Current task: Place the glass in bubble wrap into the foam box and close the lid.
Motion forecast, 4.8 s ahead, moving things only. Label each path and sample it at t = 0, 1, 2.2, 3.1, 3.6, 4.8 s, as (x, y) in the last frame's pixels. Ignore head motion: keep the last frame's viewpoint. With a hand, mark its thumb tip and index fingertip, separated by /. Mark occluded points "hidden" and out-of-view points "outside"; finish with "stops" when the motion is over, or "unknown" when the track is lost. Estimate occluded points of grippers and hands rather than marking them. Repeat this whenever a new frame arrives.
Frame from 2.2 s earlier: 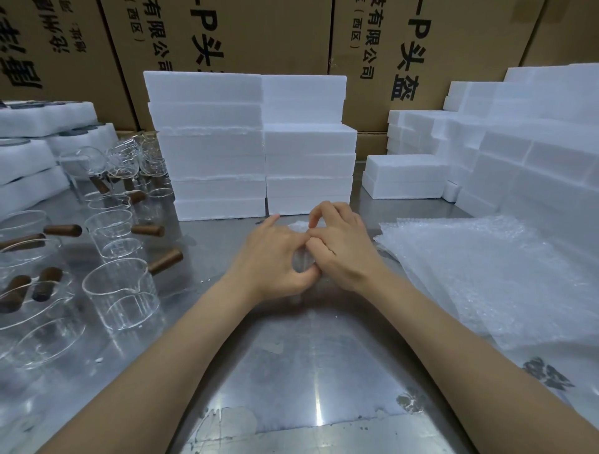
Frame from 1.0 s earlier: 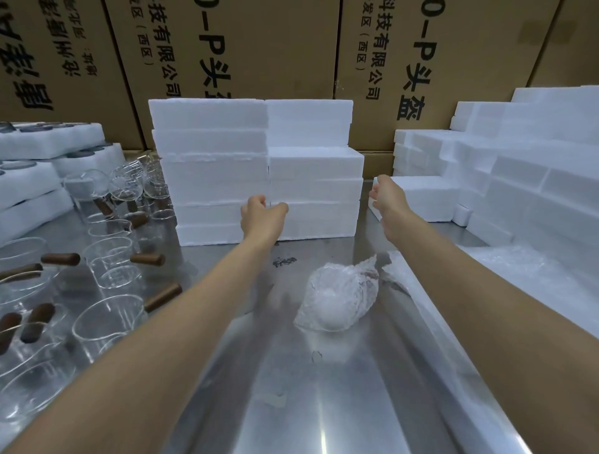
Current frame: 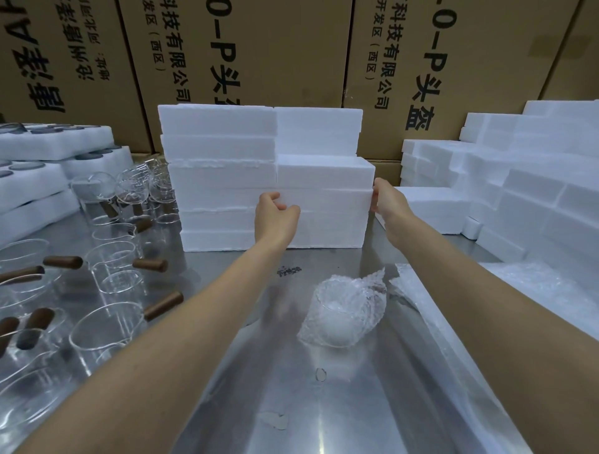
glass wrapped in bubble wrap: (343, 311) (343, 311) (343, 311) (343, 311) (353, 301) (307, 255)
white foam box lid: (326, 174) (338, 173) (322, 255) (339, 204) (450, 187) (410, 194)
white foam box base: (325, 201) (341, 203) (309, 303) (325, 289) stops
left hand: (292, 206)/(278, 193) (300, 206)/(289, 202) (285, 252)/(254, 282) (294, 239)/(271, 238) (374, 333)/(351, 250) (327, 258)/(307, 238)
right hand: (375, 185)/(363, 194) (396, 184)/(385, 191) (381, 233)/(368, 255) (393, 214)/(381, 220) (455, 235)/(423, 228) (435, 238)/(406, 239)

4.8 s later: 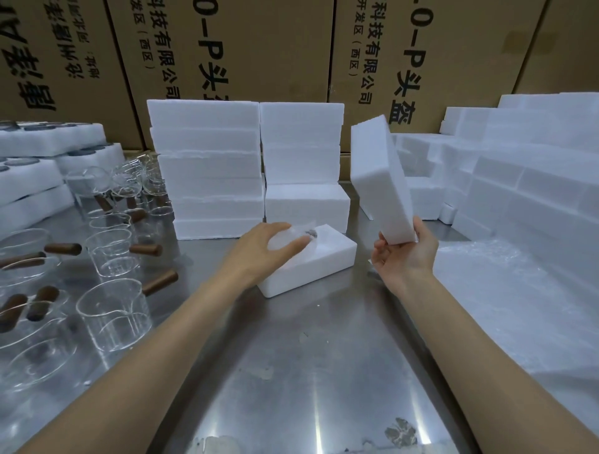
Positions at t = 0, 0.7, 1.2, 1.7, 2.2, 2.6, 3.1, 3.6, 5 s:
white foam box lid: (382, 178) (323, 208) (309, 239) (305, 244) (303, 243) (311, 234) (378, 159) (409, 140) (412, 152)
white foam box base: (309, 260) (309, 260) (312, 276) (307, 283) (305, 281) (313, 272) (380, 194) (410, 163) (411, 170)
left hand: (308, 237)/(291, 222) (313, 244)/(296, 227) (276, 212)/(272, 221) (257, 227)/(264, 228) (260, 226)/(271, 235) (291, 230)/(290, 232) (352, 155)/(331, 170) (394, 138)/(373, 152) (382, 156)/(372, 166)
right hand: (406, 218)/(381, 221) (376, 211)/(366, 219) (357, 220)/(357, 241) (351, 228)/(342, 237) (347, 227)/(350, 245) (358, 220)/(352, 229) (412, 160)/(422, 171) (438, 133)/(449, 149) (448, 156)/(459, 158)

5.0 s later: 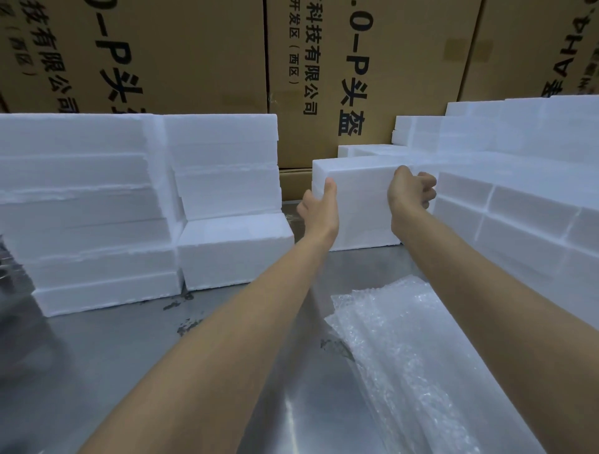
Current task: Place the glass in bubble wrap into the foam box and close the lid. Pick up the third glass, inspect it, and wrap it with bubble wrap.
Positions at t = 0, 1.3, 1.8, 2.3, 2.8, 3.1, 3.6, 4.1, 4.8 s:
white foam box lid: (363, 175) (349, 192) stops
white foam box base: (364, 198) (351, 227) stops
glass cup with wooden handle: hidden outside (35, 433) (108, 410) (146, 390) (153, 369) (166, 338) (142, 357) (158, 339)
left hand: (328, 178)/(319, 189) (20, 407)/(37, 380) (164, 382)/(201, 345) (142, 321)/(128, 293) (131, 313)/(154, 321) (145, 309)/(164, 302) (210, 353)/(173, 300) (135, 295)/(153, 300) (156, 392)/(168, 290)
right hand: (406, 174)/(419, 175) (251, 341)/(227, 345) (249, 342)/(226, 345) (226, 331)/(215, 351) (176, 374)/(180, 373) (192, 361)/(196, 375) (211, 337)/(213, 336) (187, 350)/(189, 347) (205, 343)/(201, 357)

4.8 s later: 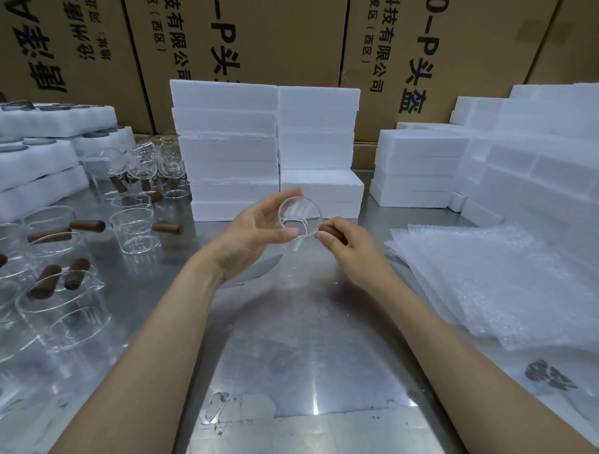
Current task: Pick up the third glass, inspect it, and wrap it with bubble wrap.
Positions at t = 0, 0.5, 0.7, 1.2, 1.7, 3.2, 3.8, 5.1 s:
glass cup with wooden handle: (299, 218) (291, 223) (289, 225) (312, 209) (315, 218) (321, 219) (313, 227) (319, 242)
left hand: (302, 241)/(303, 194) (320, 221)/(292, 201) (312, 211)/(292, 203) (309, 195)/(319, 198) (341, 226)/(315, 188) (349, 230)/(315, 200) (302, 193)/(304, 203) (326, 251)/(336, 212)
right hand: (318, 231)/(317, 236) (311, 235)/(310, 236) (308, 234)/(307, 232) (343, 196)/(334, 217) (342, 209)/(334, 231) (353, 218)/(349, 233) (346, 211)/(335, 229) (329, 275)/(348, 266)

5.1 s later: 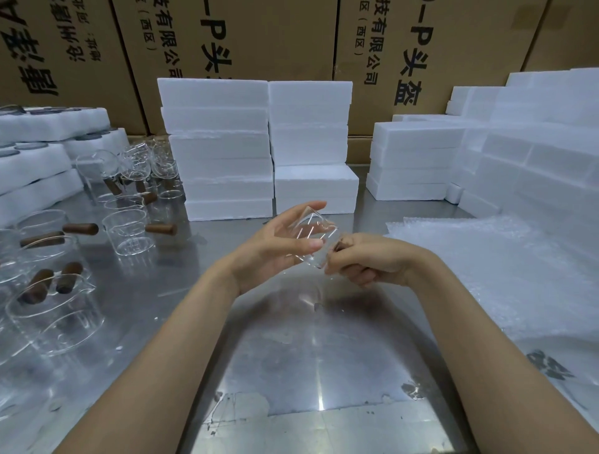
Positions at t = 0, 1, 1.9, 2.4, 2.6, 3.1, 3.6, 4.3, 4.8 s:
glass cup with wooden handle: (312, 238) (312, 217) (313, 203) (315, 209) (318, 207) (320, 207) (307, 207) (309, 206) (310, 222)
left hand: (319, 247)/(329, 207) (307, 235)/(298, 190) (312, 223)/(293, 175) (320, 230)/(296, 171) (314, 227)/(297, 181) (319, 224)/(287, 158) (308, 227)/(292, 175) (306, 203)/(304, 197) (311, 231)/(297, 203)
right hand: (324, 271)/(342, 261) (346, 195)/(341, 210) (320, 208)/(306, 218) (312, 215)/(316, 215) (323, 214)/(311, 217) (315, 209)/(318, 213) (309, 212)/(302, 212) (314, 210)/(304, 214) (353, 208)/(343, 208)

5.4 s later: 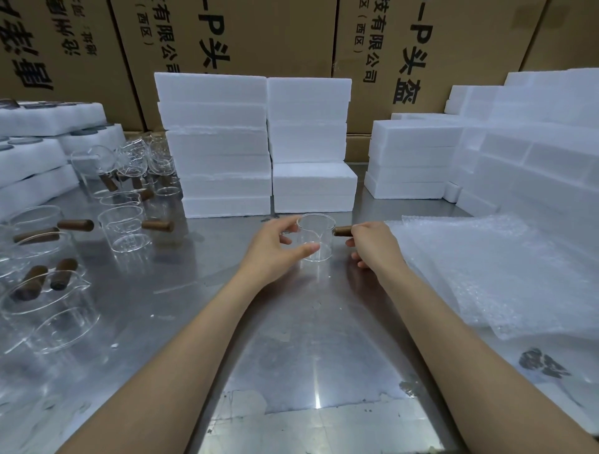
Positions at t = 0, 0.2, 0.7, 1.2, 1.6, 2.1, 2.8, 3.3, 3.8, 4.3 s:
glass cup with wooden handle: (315, 237) (316, 238) (316, 238) (316, 238) (316, 238) (316, 238) (316, 238) (315, 235) (353, 207) (353, 207)
bubble wrap sheet: (496, 271) (496, 271) (502, 263) (504, 260) (506, 245) (342, 213) (285, 201) (268, 237) (260, 236) (263, 248)
left hand: (318, 241)/(300, 212) (315, 230)/(297, 207) (297, 209)/(300, 214) (295, 204)/(301, 212) (292, 200)/(300, 209) (278, 178)/(304, 202) (227, 192)/(224, 182) (333, 235)/(311, 207) (296, 218)/(290, 229) (330, 262)/(304, 263)
right hand: (360, 233)/(343, 233) (368, 219)/(369, 220) (412, 242)/(418, 228) (418, 241)/(421, 233) (438, 201)/(424, 206) (298, 221)/(281, 224) (343, 193)/(336, 190) (337, 221)/(342, 229) (390, 203)/(386, 206) (391, 202)/(388, 205)

